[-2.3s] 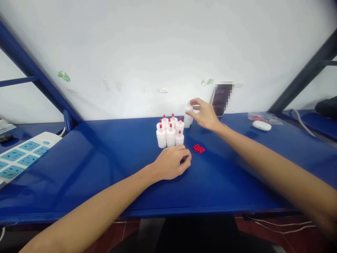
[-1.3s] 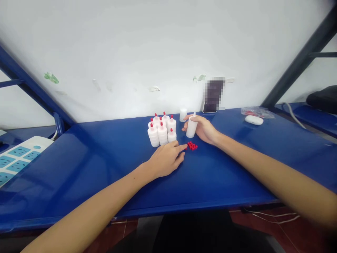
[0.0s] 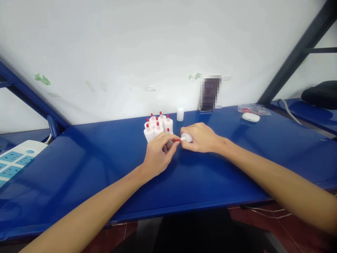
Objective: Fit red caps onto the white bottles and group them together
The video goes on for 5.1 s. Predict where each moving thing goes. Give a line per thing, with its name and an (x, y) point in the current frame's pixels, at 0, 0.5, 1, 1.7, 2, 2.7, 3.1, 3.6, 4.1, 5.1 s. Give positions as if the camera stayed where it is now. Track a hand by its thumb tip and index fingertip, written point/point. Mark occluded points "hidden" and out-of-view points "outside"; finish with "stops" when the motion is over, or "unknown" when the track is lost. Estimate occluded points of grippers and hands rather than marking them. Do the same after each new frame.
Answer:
stack of white nozzle lids: (187, 138) (187, 139) (188, 141) (196, 128) (195, 128) (193, 126) (185, 137) (189, 138) (193, 129) (191, 127)
small red cap: (177, 140) hidden hidden (168, 120) (168, 121) hidden hidden hidden hidden hidden
white nozzle lid: hidden hidden hidden hidden hidden hidden hidden hidden (170, 119) (168, 127)
left hand: (178, 143)/(180, 142) (178, 145)/(182, 143) (179, 146)/(184, 145) (166, 120)/(167, 122) (165, 121)/(167, 125) (183, 130)/(183, 132) (181, 136)/(181, 134) (182, 143)/(184, 138) (168, 116)/(166, 113) (185, 151)/(185, 149)
right hand: (182, 141)/(186, 141) (175, 142)/(188, 143) (176, 145)/(189, 145) (192, 116)/(193, 129) (190, 116)/(192, 129) (183, 123)/(186, 131) (180, 132)/(185, 142) (179, 138)/(183, 146) (188, 120)/(189, 129) (187, 119)/(186, 128)

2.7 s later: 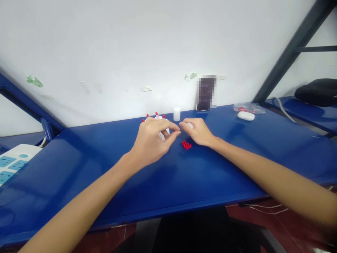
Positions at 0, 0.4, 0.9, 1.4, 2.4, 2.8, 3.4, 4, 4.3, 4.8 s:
stack of white nozzle lids: (189, 126) (181, 138) (184, 139) (189, 129) (187, 127) (186, 129) (186, 129) (183, 139) (181, 144) (178, 147)
small red cap: hidden hidden hidden hidden hidden hidden (174, 158) (170, 157) (168, 145) hidden
white nozzle lid: hidden hidden hidden (165, 120) (163, 128) stops
left hand: (178, 131)/(177, 133) (176, 137)/(176, 135) (178, 143)/(179, 139) (163, 117)/(161, 114) (181, 151)/(182, 149) (182, 149)/(186, 145) (171, 159)/(177, 158) (168, 158)/(174, 159) (167, 149)/(171, 147) (167, 151)/(173, 149)
right hand: (179, 123)/(182, 131) (175, 133)/(181, 142) (174, 139)/(179, 147) (184, 121)/(185, 129) (183, 119)/(182, 128) (181, 121)/(182, 130) (180, 123)/(181, 132) (175, 132)/(180, 138) (172, 152)/(179, 147) (167, 150)/(177, 149)

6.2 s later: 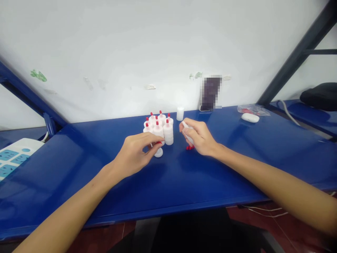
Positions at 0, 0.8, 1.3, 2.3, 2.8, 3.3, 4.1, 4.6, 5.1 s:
stack of white nozzle lids: (189, 134) (183, 148) (183, 151) (185, 137) (182, 153) hidden hidden hidden hidden
left hand: (161, 146)/(164, 143) (170, 154)/(175, 151) (171, 156)/(178, 152) (155, 145)/(161, 140) (173, 156)/(181, 153) (174, 158)/(185, 153) (149, 134)/(153, 134) (154, 143)/(163, 142) (167, 155)/(177, 155)
right hand: (183, 128)/(182, 133) (179, 152)/(175, 153) (173, 156)/(181, 158) (178, 137)/(186, 145) (168, 160)/(180, 160) (170, 158)/(183, 164) (181, 118)/(181, 123) (186, 96)/(181, 93) (179, 106)/(178, 105)

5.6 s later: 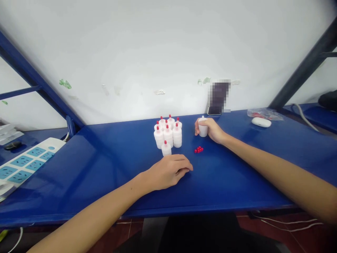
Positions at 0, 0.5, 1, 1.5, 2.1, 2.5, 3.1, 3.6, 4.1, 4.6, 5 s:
stack of white nozzle lids: (203, 128) (192, 143) (191, 153) (190, 151) (210, 124) (200, 129) (203, 133) (198, 149) (200, 144) (208, 127) (204, 131)
white nozzle lid: hidden hidden hidden hidden hidden hidden hidden hidden (183, 144) (164, 138) (166, 140)
left hand: (188, 170)/(194, 173) (179, 158)/(189, 159) (181, 160)/(192, 161) (180, 154)/(184, 152) (167, 139)/(167, 134) (193, 162)/(195, 159) (196, 155)/(196, 153) (190, 155)/(194, 153) (175, 145)/(176, 143) (166, 132)/(161, 135) (187, 169)/(177, 172)
right hand: (198, 123)/(198, 128) (188, 148)/(193, 147) (183, 162)/(192, 155) (179, 156)/(192, 155) (198, 122)/(202, 128) (196, 121)/(199, 132) (197, 132)/(198, 138) (188, 158)/(196, 156) (190, 145)/(197, 149) (191, 128)/(202, 132) (201, 123)/(201, 133)

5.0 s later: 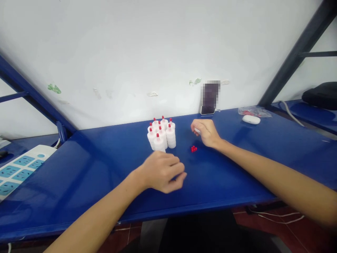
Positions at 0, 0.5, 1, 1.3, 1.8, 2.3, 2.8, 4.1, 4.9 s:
stack of white nozzle lids: (196, 131) (194, 131) (194, 131) (194, 131) (194, 132) (188, 150) (185, 155) hidden hidden
left hand: (180, 169)/(171, 173) (186, 173)/(174, 177) (193, 164)/(185, 171) (203, 151)/(189, 146) (201, 151)/(191, 156) (180, 162)/(171, 172) (180, 160)/(173, 167) (186, 169)/(177, 174) (187, 172)/(172, 171)
right hand: (193, 123)/(195, 133) (190, 123)/(189, 131) (189, 125)/(189, 132) (190, 125)/(190, 133) (189, 126)/(189, 134) (182, 144)/(188, 156) (175, 160)/(186, 164) (180, 160)/(179, 155) (177, 175)/(189, 171)

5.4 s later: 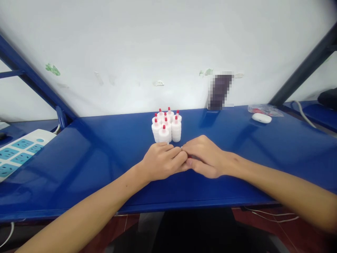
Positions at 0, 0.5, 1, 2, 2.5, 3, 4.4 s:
pile of small red caps: hidden hidden hidden (183, 170) hidden hidden (149, 128)
white nozzle lid: hidden (191, 129) (187, 136) (185, 144) (183, 142) stops
left hand: (193, 162)/(177, 162) (192, 175)/(176, 171) (191, 173)/(176, 170) (194, 171)/(181, 170) (190, 164)/(177, 166) (190, 161)/(177, 165) (148, 118)/(147, 132)
right hand: (187, 161)/(198, 163) (189, 133)/(182, 129) (185, 142)/(188, 142) (187, 147)/(183, 144) (187, 148)/(182, 141) (188, 150)/(184, 142) (188, 133)/(180, 126)

